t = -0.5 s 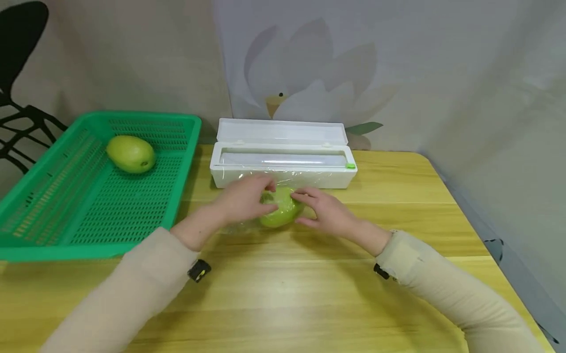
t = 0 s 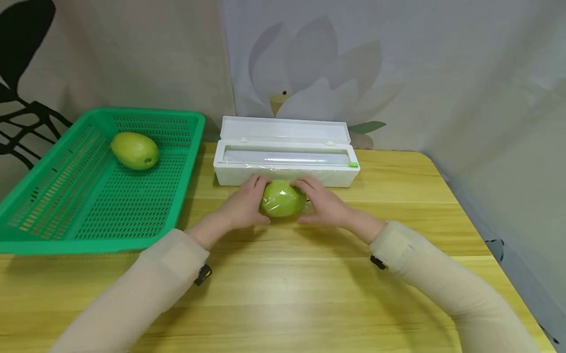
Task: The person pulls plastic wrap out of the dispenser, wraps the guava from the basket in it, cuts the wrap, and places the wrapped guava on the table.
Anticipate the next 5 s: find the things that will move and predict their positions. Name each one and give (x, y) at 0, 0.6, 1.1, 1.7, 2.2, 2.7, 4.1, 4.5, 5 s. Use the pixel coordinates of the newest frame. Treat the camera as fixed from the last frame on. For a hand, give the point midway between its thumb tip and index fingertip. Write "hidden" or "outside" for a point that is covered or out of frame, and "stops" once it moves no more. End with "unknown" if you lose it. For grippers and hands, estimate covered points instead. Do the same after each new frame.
left hand: (265, 202) (268, 195) (268, 196) (269, 190) (268, 187) (268, 186) (264, 191) stops
right hand: (288, 202) (292, 195) (292, 196) (295, 190) (296, 185) (294, 186) (292, 191) stops

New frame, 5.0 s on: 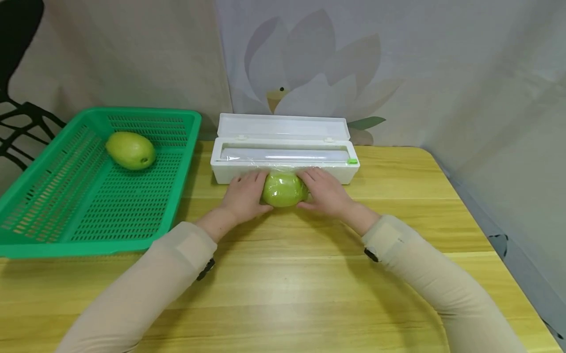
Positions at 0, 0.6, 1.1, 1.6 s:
left hand: (266, 190) (265, 186) (270, 152) unknown
right hand: (291, 189) (294, 188) (334, 160) unknown

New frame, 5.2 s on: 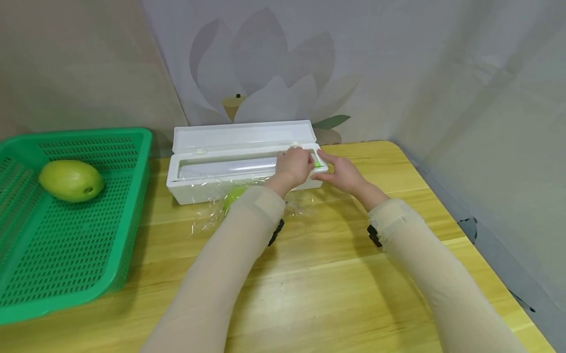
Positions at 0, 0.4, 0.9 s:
small green slide cutter: (317, 164) (301, 166) hidden
left hand: (308, 165) (294, 167) unknown

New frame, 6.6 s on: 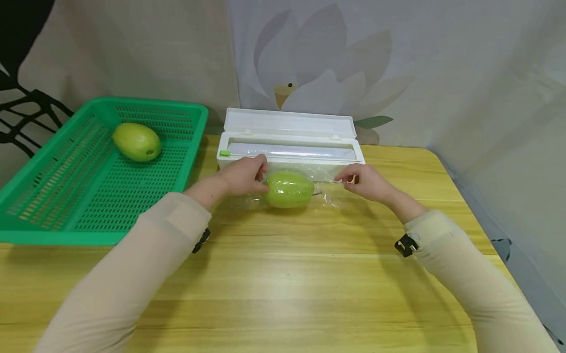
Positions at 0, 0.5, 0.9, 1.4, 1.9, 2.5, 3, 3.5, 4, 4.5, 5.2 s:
green guava: (289, 189) (288, 187) (289, 189) (288, 189) (287, 188) (288, 188) (288, 190) (286, 187) (289, 196) (296, 201) (301, 204)
clear plastic wrap sheet: (291, 184) (289, 185) (291, 186) (288, 185) (285, 186) (286, 186) (289, 188) (292, 186) (291, 195) (294, 201) (297, 207)
left hand: (261, 183) (263, 177) (266, 182) (265, 180) (270, 179) (267, 181) (286, 184) (280, 178) (283, 187) (291, 192) (295, 194)
right hand: (337, 182) (338, 193) (325, 179) (302, 173) (300, 189) (300, 190) (298, 188) (336, 192) (327, 187) (322, 187) (304, 196)

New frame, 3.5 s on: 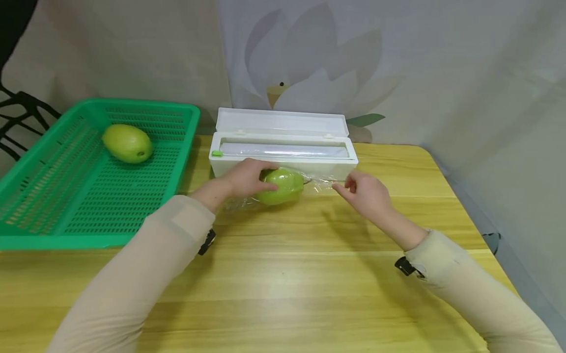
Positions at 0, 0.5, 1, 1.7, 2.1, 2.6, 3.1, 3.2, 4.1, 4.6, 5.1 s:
green guava: (279, 186) (283, 195) (290, 200) (295, 203) (293, 203) (292, 204) (289, 201) stops
clear plastic wrap sheet: (286, 185) (285, 194) (288, 200) (291, 206) (290, 206) (289, 211) (289, 210) (288, 210) (294, 210) (300, 203) (297, 203)
left hand: (274, 178) (277, 186) (285, 191) (288, 193) (287, 186) (290, 186) (286, 184) (284, 185) (282, 180) (278, 188) (279, 189)
right hand: (329, 191) (321, 186) (316, 186) (298, 195) (297, 189) (297, 193) (289, 196) (288, 199) (303, 208) (319, 187) (319, 198)

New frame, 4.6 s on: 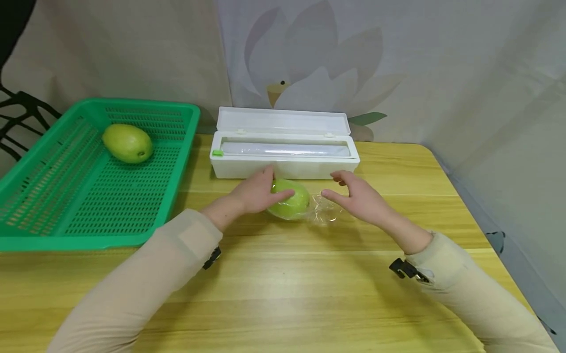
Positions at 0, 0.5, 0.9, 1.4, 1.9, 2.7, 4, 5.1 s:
left hand: (279, 188) (280, 188) (284, 190) (283, 190) (285, 190) (291, 193) (280, 194) (275, 191)
right hand: (321, 186) (321, 197) (309, 189) (324, 183) (324, 186) (305, 200) (291, 202) (299, 202)

